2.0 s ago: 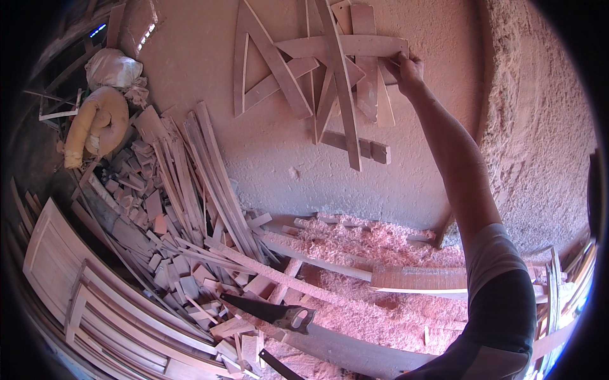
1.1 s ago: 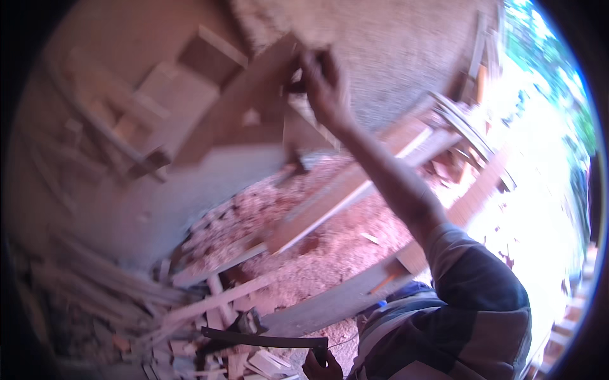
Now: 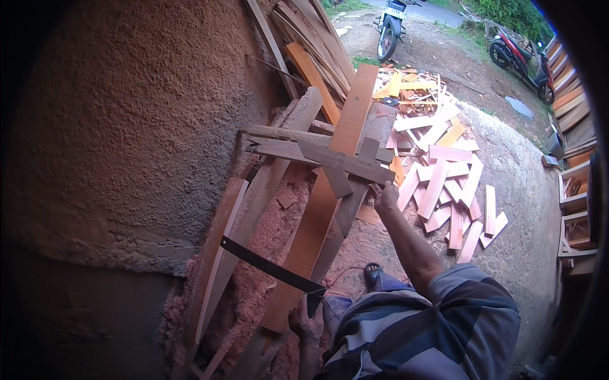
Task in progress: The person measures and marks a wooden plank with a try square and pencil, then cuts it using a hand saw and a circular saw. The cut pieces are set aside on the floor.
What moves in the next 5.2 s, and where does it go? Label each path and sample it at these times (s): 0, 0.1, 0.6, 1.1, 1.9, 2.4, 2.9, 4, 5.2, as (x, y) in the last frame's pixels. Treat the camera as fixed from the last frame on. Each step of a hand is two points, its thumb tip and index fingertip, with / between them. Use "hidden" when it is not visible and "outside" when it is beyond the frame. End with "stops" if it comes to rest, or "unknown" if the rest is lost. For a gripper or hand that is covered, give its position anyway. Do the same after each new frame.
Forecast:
metal try square: (279, 273) (285, 261) (310, 199) (324, 232) (361, 310) (359, 295) (356, 294) (352, 290) (351, 287)
left hand: (322, 304)/(305, 296) (326, 297)/(310, 287) (343, 240)/(329, 226) (385, 237)/(365, 235) (517, 361)/(515, 377) (526, 349)/(521, 359) outside (411, 378)/(409, 367) (393, 377)/(394, 368)
right hand: (388, 180)/(387, 181) (381, 176)/(380, 176) (372, 184)/(370, 187) (369, 223)/(368, 226) (366, 286)/(368, 284) (363, 274)/(364, 274) (364, 271)/(365, 270) stops

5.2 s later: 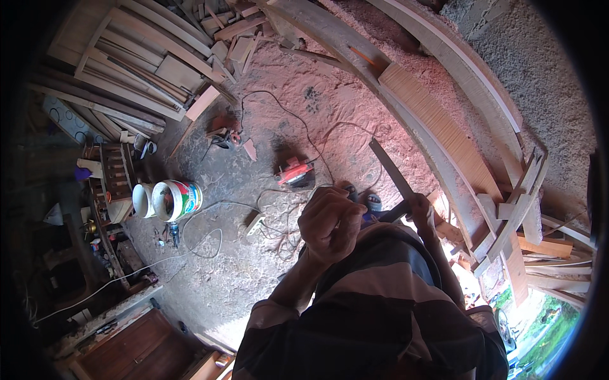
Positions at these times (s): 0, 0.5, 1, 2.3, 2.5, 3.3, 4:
metal try square: (395, 173) (402, 183) (402, 198) (396, 206) (383, 193) (317, 147) (272, 140)
left hand: (356, 208)/(355, 208) (359, 202)/(358, 205) (333, 190)/(335, 202) (359, 275)/(349, 261) (340, 277)/(330, 265) (292, 235)/(288, 229) (250, 198)/(247, 194)
right hand: (411, 196)/(407, 199) (413, 199)/(409, 204) (402, 200)/(397, 208) (395, 211)/(395, 216) (387, 202)/(386, 205) (324, 167)/(323, 169) (285, 160)/(285, 158)

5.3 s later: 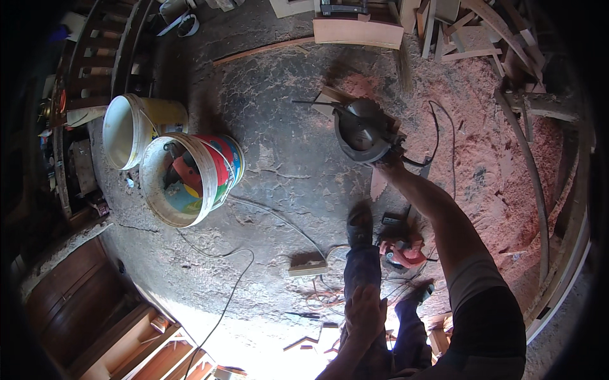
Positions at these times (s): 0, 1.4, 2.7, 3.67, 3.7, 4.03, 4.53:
circular saw: (365, 131) (490, 377) outside (488, 351) (486, 348) (469, 335) (518, 357)
saw edge guide with wooden block and metal rod: (332, 98) (503, 338) (486, 299) (355, 267) (355, 254) (364, 173) (412, 143)
left hand: (386, 301)/(378, 290) (464, 326)/(447, 325) (447, 340)/(449, 323) (349, 265)/(348, 259) (352, 250)/(351, 247) (370, 172)/(366, 170) (415, 223)/(405, 212)
right hand: (369, 157)/(366, 146) outside/(476, 375) outside/(491, 375) (462, 349)/(465, 336) (460, 348)/(464, 336) (447, 351)/(451, 341) (482, 356)/(491, 341)

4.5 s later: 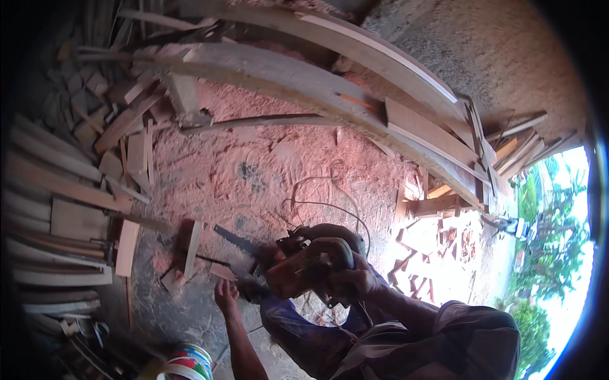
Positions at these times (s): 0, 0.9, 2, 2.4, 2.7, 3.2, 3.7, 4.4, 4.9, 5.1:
circular saw: (317, 261) (493, 142) (474, 140) stops
left hand: (227, 282)/(225, 279) (444, 215)/(449, 198) (470, 118)/(462, 108) stops
right hand: (335, 274)/(330, 254) (481, 150)/(485, 135) (485, 179)/(470, 180) (483, 174)/(477, 178) (482, 174)/(474, 178) (493, 175)/(492, 166) stops

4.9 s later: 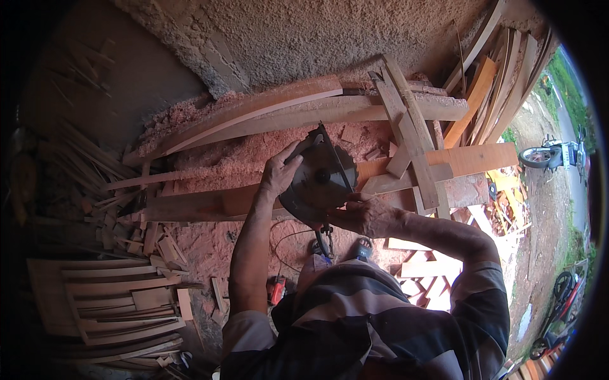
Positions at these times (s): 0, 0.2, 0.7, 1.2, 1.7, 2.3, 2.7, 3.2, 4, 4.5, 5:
wooden cutting jig: (416, 161) (416, 161) (416, 161) (416, 161) (416, 161) (416, 161) (416, 161) (416, 181) (415, 176) (416, 177) (415, 171)
circular saw: (319, 179) (319, 179) (322, 179) (319, 179) (314, 177) (385, 195) (457, 260) (475, 280) (477, 272) (479, 252) (459, 219)
long orange-brown wooden plank: (366, 171) (366, 171) (366, 171) (366, 171) (366, 171) (366, 171) (366, 171) (395, 168) (418, 164) (419, 164) (415, 170)
left hand: (300, 158)/(299, 141) (300, 156)/(298, 142) (295, 161)/(291, 148) (293, 159)/(289, 146) (291, 158)/(285, 145) (357, 149)/(361, 133) (394, 169)/(380, 144) (398, 186)/(390, 162) (399, 183)/(390, 154) (400, 181)/(393, 154) (403, 181)/(397, 155)
right hand: (351, 225)/(330, 218) (352, 224)/(330, 217) (341, 230)/(348, 221) (346, 217)/(333, 223) (301, 224)/(296, 208) (356, 232)/(371, 200) (435, 280)/(456, 257) (469, 288)/(476, 277) (472, 278)/(478, 267) (468, 275)/(478, 258) (455, 240)/(460, 231)

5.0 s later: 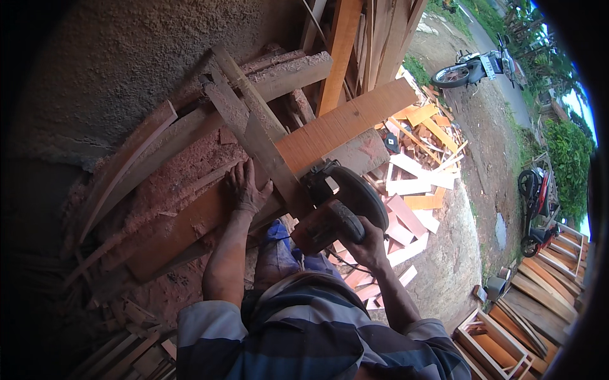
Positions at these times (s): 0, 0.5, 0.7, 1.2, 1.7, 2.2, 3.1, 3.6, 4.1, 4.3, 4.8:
wooden cutting jig: (274, 168) (272, 166) (273, 164) (272, 164) (270, 161) (268, 155) (267, 150) (287, 183) (279, 169) (282, 170) (224, 212)
circular saw: (338, 209) (331, 201) (331, 200) (330, 199) (322, 187) (314, 172) (303, 153) (288, 135) (297, 77) (342, 130) (381, 233)
long orange-brown wooden plank: (271, 168) (267, 172) (269, 171) (268, 172) (266, 172) (263, 176) (237, 196) (225, 208) (210, 214) (211, 212) (215, 204)
left hand: (268, 182)/(248, 158) (271, 184)/(250, 159) (271, 184)/(250, 158) (272, 183)/(250, 159) (273, 185)/(252, 160) (276, 186)/(253, 162) (275, 194)/(254, 164) (273, 193)/(255, 165) (275, 186)/(254, 161) (276, 183)/(253, 158) (218, 219)/(197, 200)
right hand: (340, 237)/(346, 222) (330, 236)/(333, 220) (330, 235)/(334, 220) (332, 236)/(337, 223) (325, 223)/(331, 213) (315, 207)/(319, 194) (302, 185)/(306, 171) (287, 160)/(290, 149) (308, 102)/(308, 92) (357, 161)/(359, 149) (392, 253)/(394, 244)

